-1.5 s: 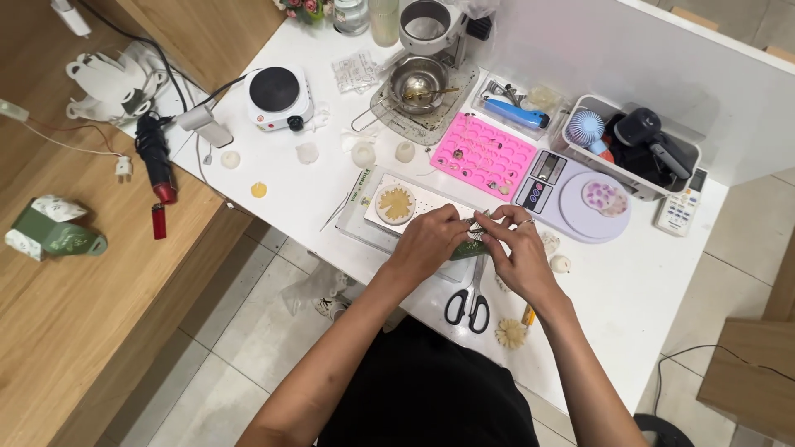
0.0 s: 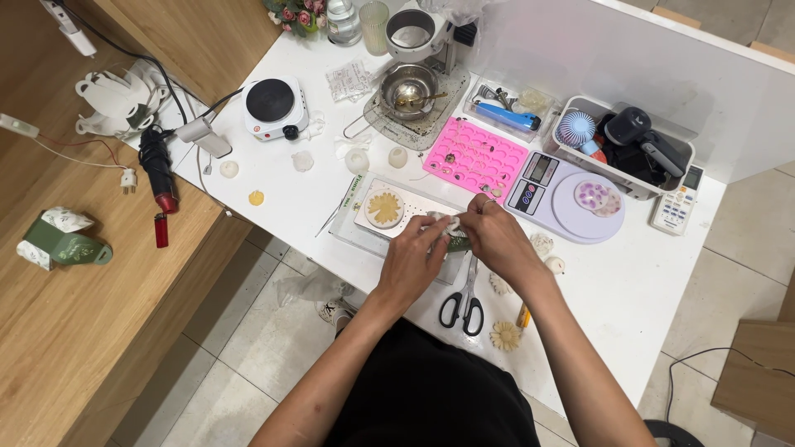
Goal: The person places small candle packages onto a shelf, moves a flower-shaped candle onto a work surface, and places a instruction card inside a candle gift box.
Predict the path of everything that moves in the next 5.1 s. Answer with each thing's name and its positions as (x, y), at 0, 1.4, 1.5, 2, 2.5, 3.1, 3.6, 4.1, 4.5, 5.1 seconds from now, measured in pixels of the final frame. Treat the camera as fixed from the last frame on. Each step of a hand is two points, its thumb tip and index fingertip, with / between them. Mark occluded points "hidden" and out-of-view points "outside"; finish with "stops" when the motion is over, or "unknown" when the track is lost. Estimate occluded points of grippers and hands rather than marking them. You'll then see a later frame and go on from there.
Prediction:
green and white gift box: (456, 235) (458, 232) (459, 233) (456, 231) (464, 234) (464, 230) (463, 234) (515, 244) (595, 294) (572, 303)
left hand: (443, 237)/(446, 215) (454, 241)/(448, 212) (450, 238)/(451, 212) (461, 238)/(459, 220) (464, 231)/(465, 223) (460, 229)/(462, 221) (459, 233)/(464, 228) (518, 245)/(523, 238) (591, 307)/(620, 280) (567, 318)/(576, 281)
right hand: (469, 233)/(462, 227) (469, 231)/(463, 217) (469, 231)/(464, 218) (466, 233)/(462, 222) (476, 226)/(473, 219) (468, 233)/(472, 205) (469, 233)/(466, 221) (502, 264)/(529, 218) (598, 302)/(607, 287) (595, 320)/(599, 306)

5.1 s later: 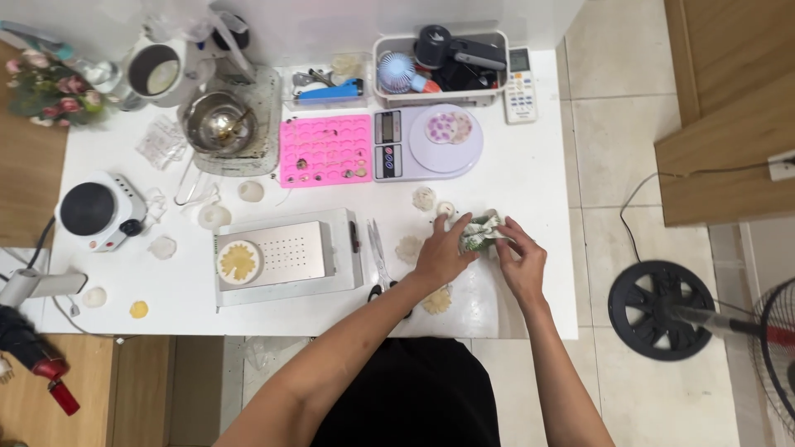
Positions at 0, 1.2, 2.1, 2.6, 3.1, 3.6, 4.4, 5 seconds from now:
green and white gift box: (481, 233) (486, 236) (487, 204) (502, 181) stops
yellow-handled craft tools: (440, 264) (440, 264) (440, 264) (438, 251) (431, 246) (324, 84) stops
black-handled scissors: (383, 273) (383, 273) (383, 273) (383, 273) (383, 273) (383, 273) (377, 278) (411, 270)
left hand: (476, 254)/(468, 215) (475, 251)/(487, 224) (418, 238)/(427, 220) (190, 357)/(195, 336) (151, 372)/(154, 354) (139, 404)/(137, 389) (205, 352)/(207, 340) (214, 348)/(217, 334)
right hand: (503, 239)/(500, 224) (489, 245)/(492, 218) (484, 223)/(504, 177) (438, 257)/(462, 256) (438, 261)/(450, 257) (346, 83)/(345, 78) (364, 324)/(381, 270) (418, 284)/(412, 250)

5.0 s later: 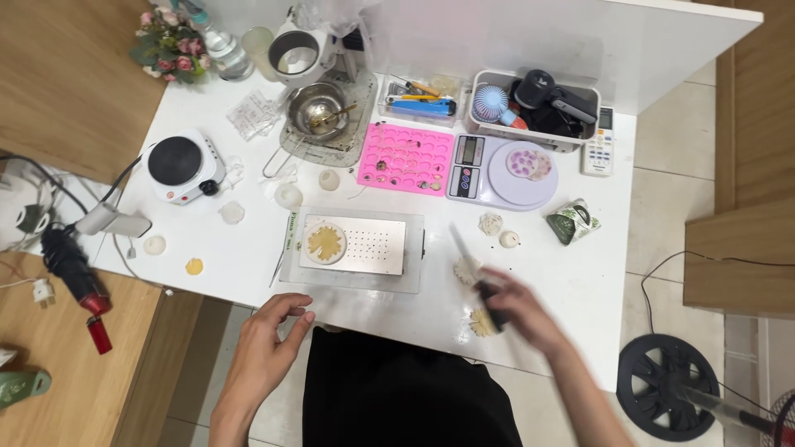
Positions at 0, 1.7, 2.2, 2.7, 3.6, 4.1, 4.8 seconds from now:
small translucent silicone mold: (288, 196) (288, 196) (294, 197) (235, 222) outside outside outside
left hand: (311, 313)/(310, 302) (272, 340)/(271, 329) (294, 209)/(293, 185) (242, 233)/(233, 221) (19, 380)/outside outside outside

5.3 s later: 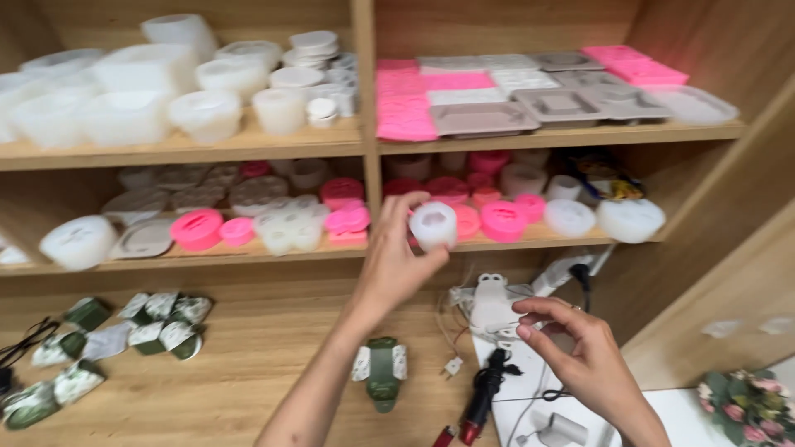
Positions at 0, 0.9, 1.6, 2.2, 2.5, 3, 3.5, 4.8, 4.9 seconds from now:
black power plug with cord: (580, 273) (580, 273) (582, 270) (530, 319) (518, 307) (509, 315) (501, 323) stops
white charger with cable: (546, 288) (546, 288) hidden hidden hidden (536, 283) (544, 277) (399, 293) (374, 275)
left hand: (443, 249)/(425, 196) (459, 169)/(456, 150) (566, 287)/(554, 255) (544, 288)/(543, 258) (495, 353)/(491, 349) (544, 300)/(534, 275) (549, 292)/(542, 272) (447, 308)/(432, 269) (434, 296)/(414, 257)
right hand: (519, 331)/(515, 308) (647, 324)/(639, 306) (581, 286)/(589, 291) (541, 337)/(543, 339) (527, 343)/(526, 331) (554, 282)/(573, 279) (558, 262)/(564, 277) (503, 343)/(500, 312) (482, 348)/(475, 333)

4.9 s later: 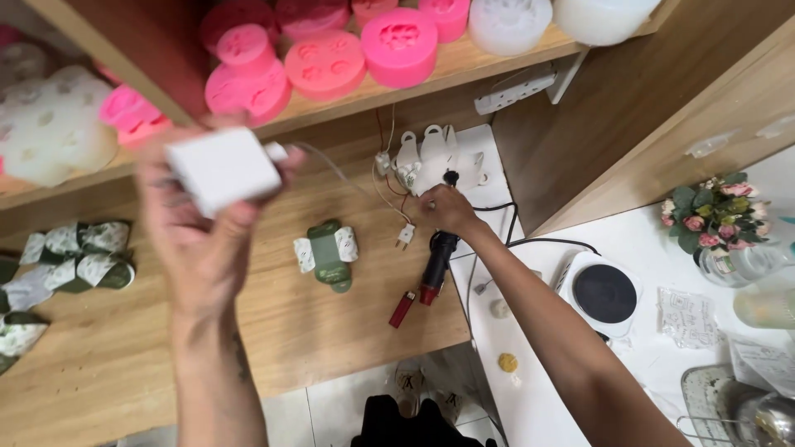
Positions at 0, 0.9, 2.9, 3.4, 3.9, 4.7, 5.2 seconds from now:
white charger with cable: (224, 169) (151, 385) (171, 272) stops
printed translucent packet: (687, 319) (687, 319) (687, 319) (687, 319) (687, 319) (687, 319) (673, 306)
left hand: (246, 207)/(207, 142) (110, 440)/(156, 357) (267, 393)/(287, 371) unknown
right hand: (425, 211)/(417, 196) (207, 275)/(201, 294) outside outside outside unknown

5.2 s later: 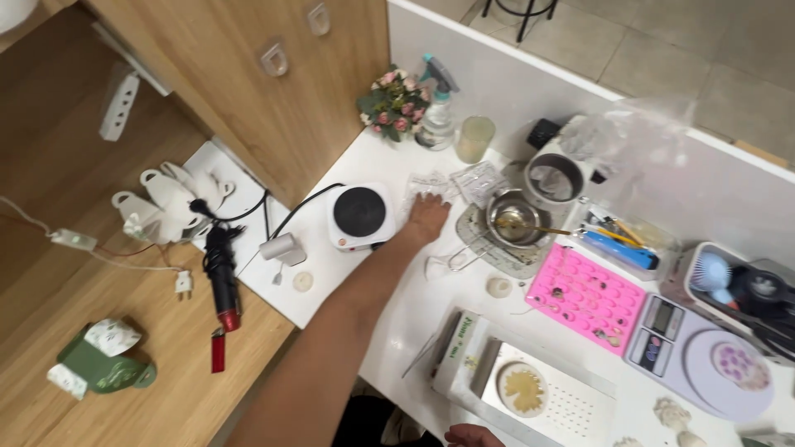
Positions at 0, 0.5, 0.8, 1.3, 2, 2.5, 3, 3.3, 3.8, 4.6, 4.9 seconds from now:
printed translucent packet: (429, 190) (436, 191) (366, 322) (291, 344) (250, 372) (301, 360) (329, 353) (320, 334) (320, 316) (327, 302) (319, 282)
white flower-shaped candle: (392, 280) (392, 280) (392, 281) (391, 283) (390, 286) (341, 363) (358, 310) (342, 300) (343, 283) (363, 239) (325, 282)
left hand: (434, 223)/(446, 204) (422, 191)/(429, 174) (347, 306)/(352, 292) (258, 345)/(269, 315) (228, 357)/(243, 365) (286, 325)/(294, 313) (336, 319)/(342, 282) (320, 270)/(347, 273) (315, 246)/(346, 243) (302, 239)/(344, 229) (281, 216)/(333, 206)

